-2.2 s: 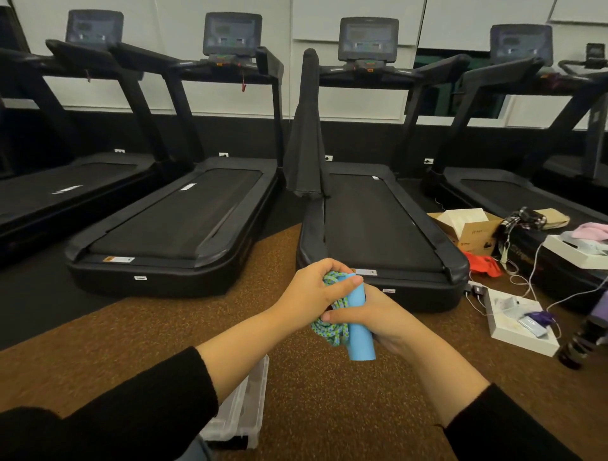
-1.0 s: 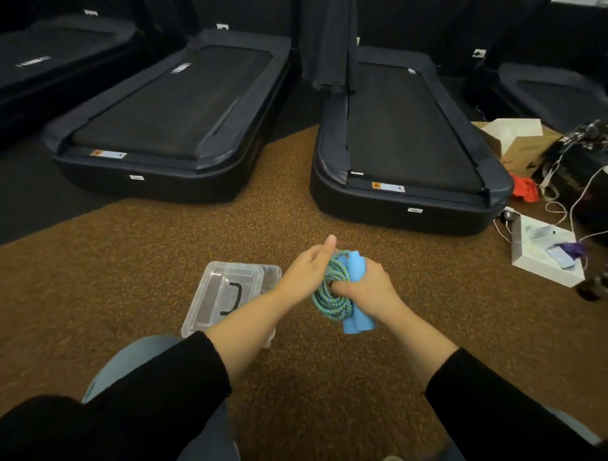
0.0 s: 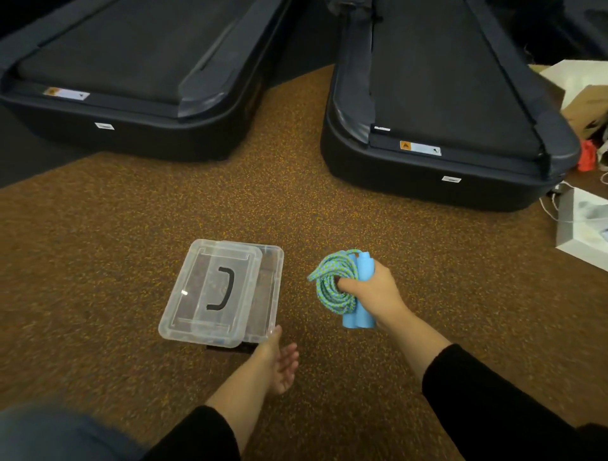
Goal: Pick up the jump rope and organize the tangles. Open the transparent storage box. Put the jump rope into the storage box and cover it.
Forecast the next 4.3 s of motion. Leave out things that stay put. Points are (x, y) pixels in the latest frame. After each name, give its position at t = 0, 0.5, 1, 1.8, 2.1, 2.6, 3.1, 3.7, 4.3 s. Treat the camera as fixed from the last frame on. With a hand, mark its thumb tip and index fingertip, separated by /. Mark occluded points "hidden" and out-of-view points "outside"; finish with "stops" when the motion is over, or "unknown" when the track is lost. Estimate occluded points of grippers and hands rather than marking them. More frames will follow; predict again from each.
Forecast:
green jump rope with blue handles: (345, 287) (334, 289) (344, 295) (397, 317) (398, 316) (394, 323) (352, 342) (338, 347) (338, 346)
transparent storage box: (239, 297) (239, 297) (269, 299) (344, 355) stops
transparent lid with black handle: (213, 291) (213, 291) (213, 291) (213, 291) (213, 291) (312, 295) (311, 263) (301, 271) (300, 292)
left hand: (282, 327)/(298, 348) (262, 325)/(257, 340) (278, 345)/(272, 339) (309, 384)/(296, 356) (317, 373)/(294, 353) (295, 296)/(293, 299) (290, 271)/(293, 267) (283, 247)/(293, 243) (289, 253)/(302, 246)
right hand: (332, 285)/(345, 275) (327, 291)/(335, 282) (334, 295)/(343, 284) (383, 316)/(393, 307) (384, 316)/(395, 307) (379, 326)/(388, 312) (352, 355)/(353, 331) (343, 355)/(333, 336) (336, 359)/(325, 322)

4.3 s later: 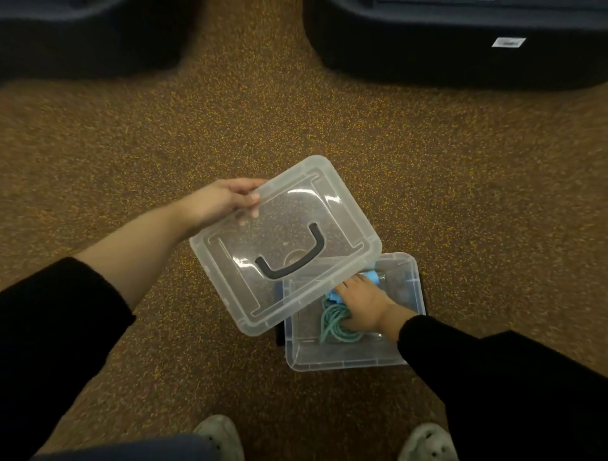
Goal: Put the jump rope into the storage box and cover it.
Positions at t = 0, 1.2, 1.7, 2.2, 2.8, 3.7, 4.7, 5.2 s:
green jump rope with blue handles: (342, 309) (360, 319) (349, 310) (347, 309) (339, 315) (349, 316) (349, 316) (342, 308)
transparent lid with black handle: (287, 244) (364, 281) (285, 215) (281, 225) (287, 242) (326, 240) (319, 209) (310, 218)
left hand: (258, 198)/(277, 185) (292, 238)/(284, 245) (220, 212)/(227, 223) (215, 219)/(224, 227) (223, 230)/(231, 236) (255, 221)/(261, 227) (244, 203)/(254, 209) (237, 206)/(245, 213)
right hand: (343, 317)/(326, 273) (442, 254)/(426, 256) (356, 332)/(358, 289) (358, 297)/(349, 282) (347, 305)/(336, 290) (439, 225)/(412, 236) (395, 292)/(386, 286) (347, 295)/(350, 296)

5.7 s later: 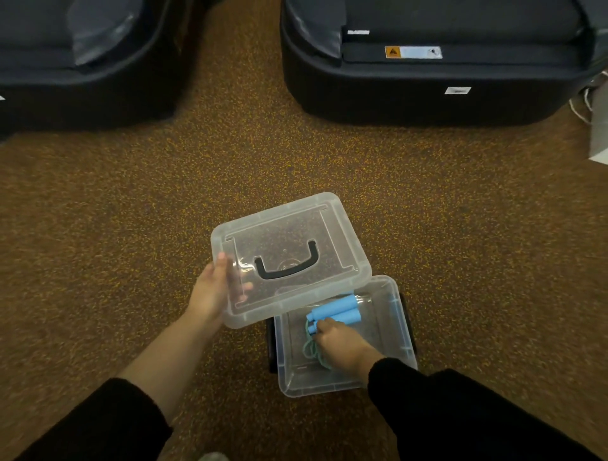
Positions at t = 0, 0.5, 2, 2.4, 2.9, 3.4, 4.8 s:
green jump rope with blue handles: (329, 326) (329, 327) (337, 331) (337, 331) (337, 331) (334, 321) (334, 308)
transparent storage box: (342, 336) (342, 336) (342, 336) (341, 338) (342, 337) (337, 324) (334, 311)
transparent lid with black handle: (290, 259) (291, 258) (338, 334) (341, 334) (342, 334) (337, 321) (335, 307)
left hand: (223, 249)/(232, 255) (223, 251)/(232, 255) (272, 320)/(257, 310) (277, 320)/(264, 307) (294, 339)/(288, 338) (288, 308)/(275, 308) (277, 289)/(264, 296)
right hand: (325, 341)/(321, 332) (331, 333)/(322, 329) (395, 311)/(397, 294) (394, 315)/(403, 292) (388, 326)/(399, 330) (390, 304)/(388, 310) (392, 291)/(397, 306)

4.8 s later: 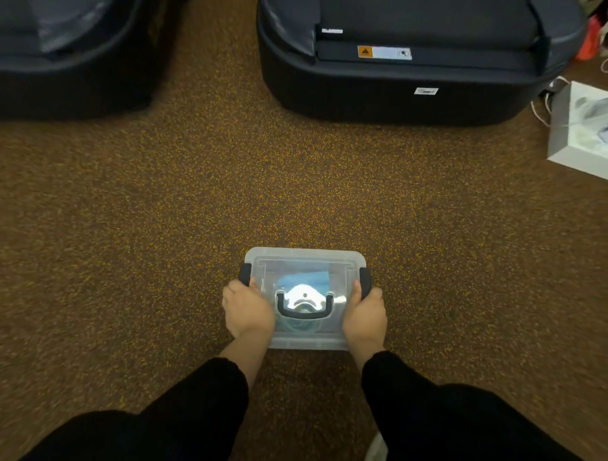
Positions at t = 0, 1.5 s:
green jump rope with blue handles: (304, 298) (308, 206)
transparent storage box: (305, 301) (311, 205)
transparent lid with black handle: (305, 297) (311, 199)
left hand: (249, 280)/(237, 287) (265, 197)/(253, 176)
right hand: (359, 281)/(365, 295) (355, 193)/(363, 190)

